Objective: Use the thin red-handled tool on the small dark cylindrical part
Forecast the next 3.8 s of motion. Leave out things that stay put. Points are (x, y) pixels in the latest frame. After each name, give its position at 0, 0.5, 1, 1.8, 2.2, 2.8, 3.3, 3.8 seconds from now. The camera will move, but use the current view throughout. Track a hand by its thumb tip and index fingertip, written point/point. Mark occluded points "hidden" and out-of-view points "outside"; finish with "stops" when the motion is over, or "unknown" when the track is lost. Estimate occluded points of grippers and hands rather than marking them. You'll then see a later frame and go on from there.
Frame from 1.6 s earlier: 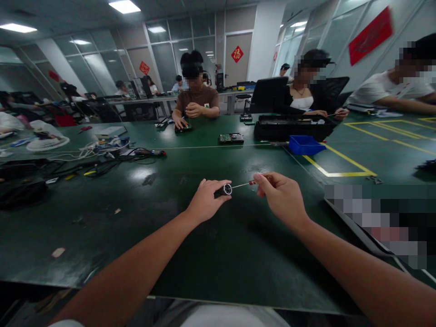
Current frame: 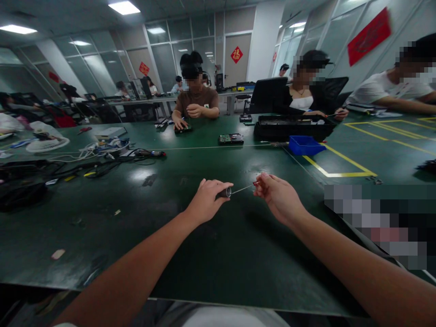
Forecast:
small thin ring cap: (229, 193) (229, 192) (227, 187) (228, 192) (228, 194) (228, 203) (228, 203) hidden
left hand: (227, 197)/(234, 186) (227, 196)/(233, 184) (229, 194)/(230, 180) (225, 194)/(232, 182) (225, 195)/(233, 184) (225, 195)/(227, 184) (227, 199)/(228, 195) (226, 201)/(225, 198)

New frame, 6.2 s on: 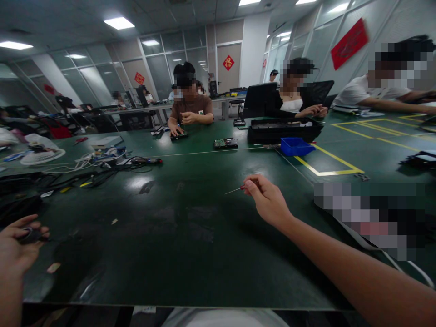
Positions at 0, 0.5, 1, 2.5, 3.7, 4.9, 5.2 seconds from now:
dark cylinder with silver rim: (29, 236) (39, 227) (68, 208) (219, 194) (221, 197) (221, 199) (214, 190)
left hand: (34, 231)/(37, 222) (45, 228)/(42, 218) (78, 203)/(79, 193) (225, 201)/(228, 188) (225, 202)/(230, 191) (226, 205)/(229, 192) (220, 195)/(220, 186)
right hand: (247, 182)/(242, 184) (246, 182)/(243, 184) (247, 181)/(243, 184) (248, 183)/(244, 182) (252, 173)/(249, 181) (245, 185)/(243, 186) (248, 182)/(246, 184)

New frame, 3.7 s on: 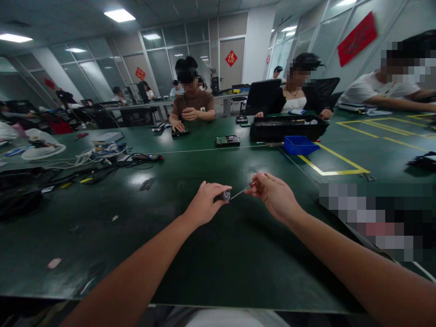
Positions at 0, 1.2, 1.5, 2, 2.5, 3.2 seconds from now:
dark cylinder with silver rim: (223, 195) (223, 197) (216, 188) (229, 198) (195, 193) (145, 185)
left hand: (227, 201)/(232, 189) (228, 203)/(231, 190) (222, 194)/(222, 184) (236, 200)/(232, 195) (215, 182)/(217, 184) (160, 188)/(158, 188)
right hand: (256, 171)/(253, 180) (249, 183)/(246, 185) (251, 180)/(249, 182) stops

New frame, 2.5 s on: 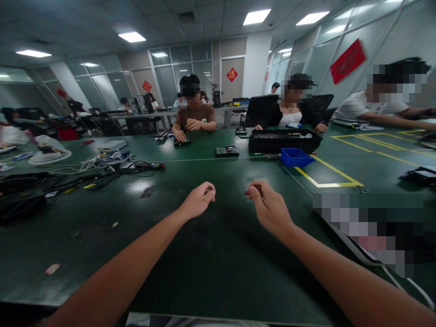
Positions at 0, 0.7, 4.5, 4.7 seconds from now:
dark cylinder with silver rim: (195, 201) (148, 192) hidden hidden
left hand: (215, 191)/(216, 193) (161, 195)/(160, 195) unknown

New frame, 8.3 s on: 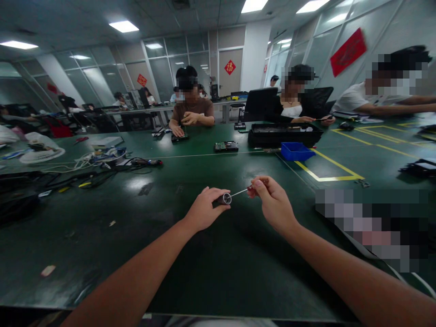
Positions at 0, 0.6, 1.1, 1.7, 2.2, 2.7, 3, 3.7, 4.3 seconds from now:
dark cylinder with silver rim: (223, 200) (221, 200) (220, 200) (220, 196) (219, 195) (220, 197) (220, 197) (215, 192) (231, 210)
small dark inner plug: (227, 199) (226, 199) (225, 199) (224, 195) (223, 194) (224, 196) (225, 197) (235, 211) (238, 211)
left hand: (229, 207)/(231, 192) (227, 207)/(230, 194) (227, 206)/(229, 193) (226, 202)/(229, 188) (224, 201)/(227, 188) (225, 203)/(227, 189) (226, 204)/(228, 190) (223, 198)/(221, 186) (236, 211)/(239, 207)
right hand: (255, 181)/(251, 184) (247, 190)/(244, 191) (249, 187)/(243, 189) (257, 176)/(252, 183) (248, 185)/(245, 188) (250, 185)/(247, 188) (250, 187)/(248, 189) (252, 184)/(251, 188) (252, 184)/(250, 187)

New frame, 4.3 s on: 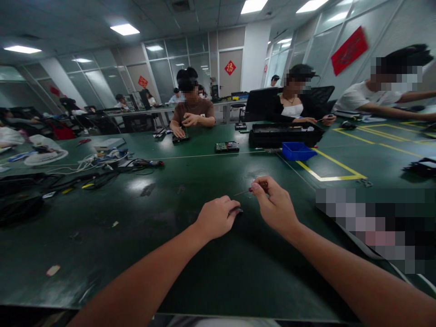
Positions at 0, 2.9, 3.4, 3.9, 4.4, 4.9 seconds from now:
dark cylinder with silver rim: (233, 211) hidden hidden hidden (183, 177) (222, 197)

